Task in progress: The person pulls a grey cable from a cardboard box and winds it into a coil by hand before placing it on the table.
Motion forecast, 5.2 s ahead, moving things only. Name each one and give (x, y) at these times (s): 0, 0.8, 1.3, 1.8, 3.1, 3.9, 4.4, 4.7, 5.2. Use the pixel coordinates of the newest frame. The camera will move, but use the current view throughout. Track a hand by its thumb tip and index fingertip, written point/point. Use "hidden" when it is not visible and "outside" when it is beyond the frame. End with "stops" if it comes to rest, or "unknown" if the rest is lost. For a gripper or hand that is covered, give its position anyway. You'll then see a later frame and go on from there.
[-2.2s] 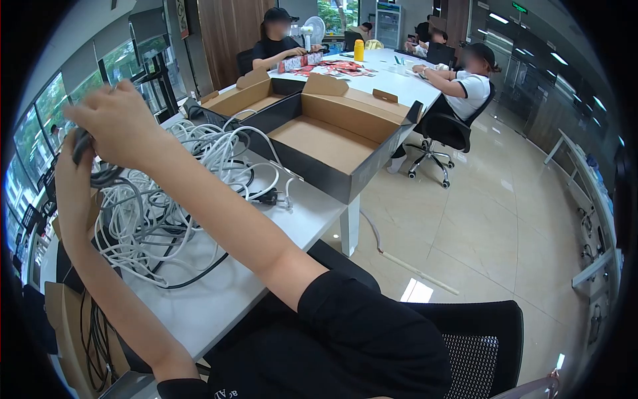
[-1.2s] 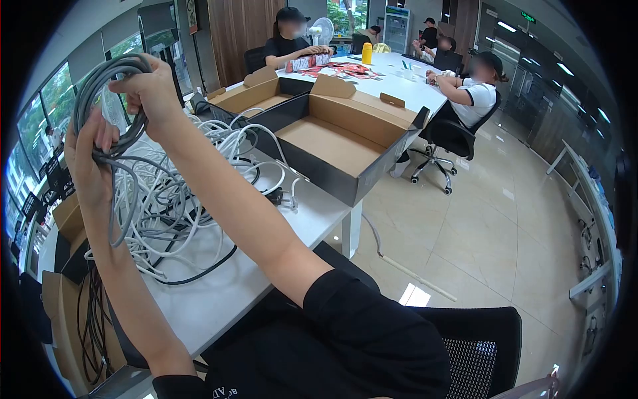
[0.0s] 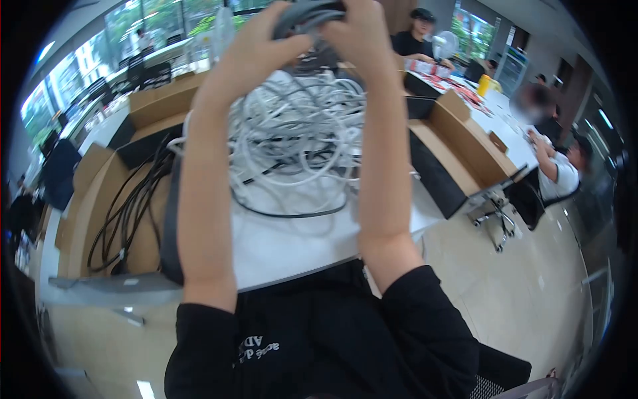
grey cable: (311, 28) (352, 25) (375, 46) (375, 66) (384, 35) (304, 35) (322, 43) (369, 15) (388, 19)
left hand: (299, 41)/(295, 25) (329, 33)/(314, 34) (294, 29)/(296, 31) outside (324, 98)/(310, 63) (281, 23)/(281, 15) (318, 19)/outside (299, 9)/(322, 18) (316, 39)/(319, 36)
right hand: (329, 16)/outside (366, 3)/(368, 2) (384, 25)/(386, 30) (380, 48)/(381, 52) (398, 21)/(397, 20) (304, 13)/outside (323, 8)/(324, 8) outside/(391, 3) (408, 5)/(412, 12)

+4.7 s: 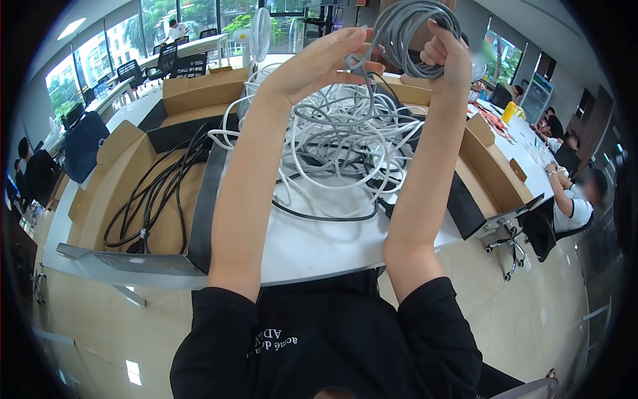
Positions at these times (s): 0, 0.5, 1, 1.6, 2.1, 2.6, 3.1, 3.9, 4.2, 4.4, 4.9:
grey cable: (417, 39) (432, 44) (430, 64) (414, 106) (462, 67) (467, 70) (451, 36) (340, 20) (332, 21) (342, 41) (363, 54)
left hand: (359, 25)/(373, 35) (368, 55)/(369, 51) (350, 35)/(340, 40) outside (366, 93)/(362, 110) (361, 30)/(366, 25) (424, 79)/(397, 70) (325, 17)/(324, 14) (313, 17)/(307, 17) (339, 44)/(328, 31) (373, 60)/(365, 40)
right hand: (432, 21)/(436, 29) (449, 31)/(453, 39) (441, 47)/(444, 52) (416, 90)/(412, 84) (479, 53)/(480, 53) (482, 56)/(487, 59) (472, 29)/(465, 21) (351, 8)/(342, 13) (345, 14)/outside (351, 37)/outside (375, 43)/(370, 36)

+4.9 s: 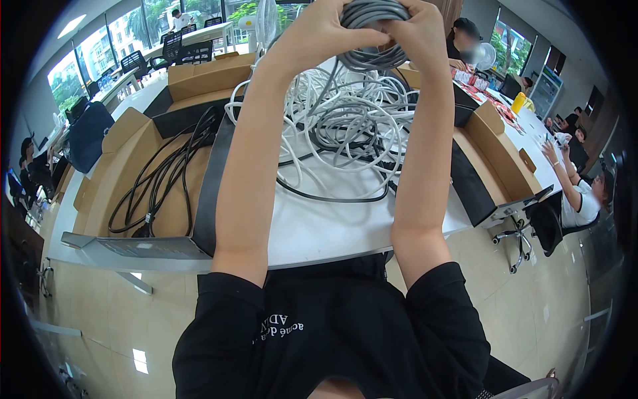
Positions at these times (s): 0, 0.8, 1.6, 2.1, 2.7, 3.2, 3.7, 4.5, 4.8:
grey cable: (373, 34) (377, 20) (355, 31) (376, 14) (336, 27) (391, 22) (348, 11) (384, 43) (355, 32)
left hand: (383, 39)/(375, 20) (377, 21)/(373, 8) (351, 14)/(357, 13) outside (326, 14)/(320, 0) (380, 20)/(366, 11) (328, 5)/(322, 2) (376, 51)/(353, 32) (342, 12)/(339, 21)
right hand: (385, 23)/(379, 17) outside/(404, 6) (358, 9)/outside outside/(394, 7) (344, 13)/outside (413, 10)/(413, 5) (358, 9)/(357, 0) (388, 18)/(374, 1) (373, 7)/outside

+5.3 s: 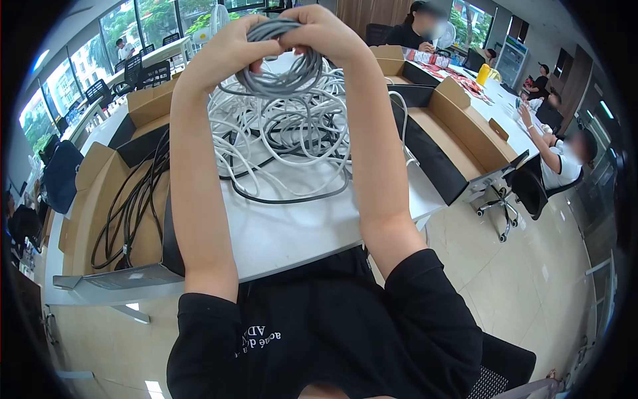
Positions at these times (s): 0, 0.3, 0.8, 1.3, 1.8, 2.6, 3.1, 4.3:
grey cable: (280, 58) (285, 38) (293, 18) (271, 52) (319, 24) (303, 35) (303, 20) (293, 22)
left hand: (281, 48)/(277, 38) (278, 25)/(260, 9) (271, 14)/(275, 7) (264, 36)/(257, 26) (300, 15)/outside (294, 26)/(272, 6) (283, 11)/(279, 10) (262, 4)/(268, 6)
right hand: (271, 46)/(267, 41) (291, 17)/(283, 10) (304, 2)/(308, 2) (282, 24)/(263, 18) outside (315, 8)/outside outside outside

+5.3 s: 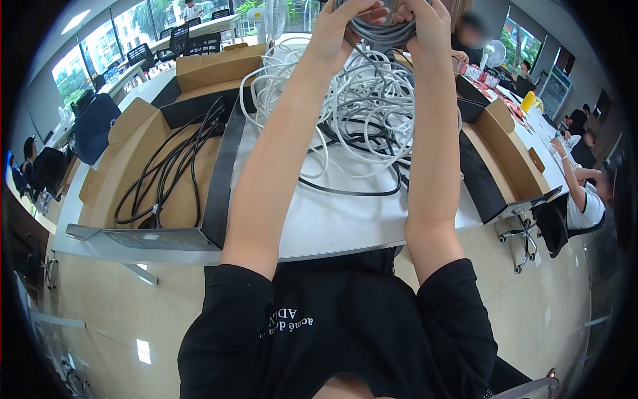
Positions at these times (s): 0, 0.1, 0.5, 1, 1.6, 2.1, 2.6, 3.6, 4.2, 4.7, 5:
grey cable: (382, 20) (378, 19) (358, 44) (400, 25) (368, 24) (374, 35) (364, 27) (346, 23) (361, 29) (331, 43) (355, 45)
left hand: (365, 1)/outside (355, 2)/(357, 0) (358, 26)/(349, 10) (399, 22)/outside (352, 2)/(346, 5) (369, 19)/outside (339, 6)/(343, 11) (329, 1)/outside (351, 11)/outside (328, 19)/(325, 12) (358, 21)/(346, 18)
right hand: outside outside (366, 24)/(356, 7) (416, 5)/outside (371, 0)/outside (380, 4)/outside (367, 4)/(365, 5) (348, 7)/(343, 6) (365, 7)/(363, 13) (336, 18)/(334, 19) (359, 22)/(358, 14)

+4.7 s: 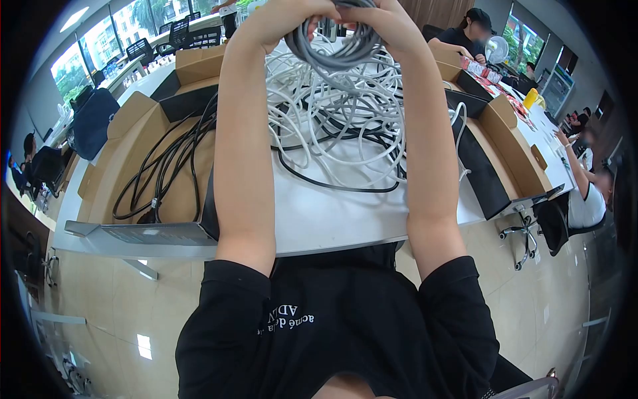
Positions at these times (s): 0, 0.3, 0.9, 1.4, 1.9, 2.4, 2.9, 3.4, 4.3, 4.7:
grey cable: (334, 34) (359, 36) (394, 18) (353, 11) (302, 16) (343, 38) (358, 12) (342, 36) (329, 39) (333, 25)
left hand: (332, 9)/(328, 3) (362, 11)/(350, 9) outside outside outside (341, 6)/outside outside outside (327, 10)/(333, 1) outside
right hand: (339, 9)/(337, 10) (363, 13)/(362, 5) outside outside (310, 41)/outside (346, 7)/(341, 5) outside (351, 7)/(343, 3) (335, 12)/(333, 15) outside

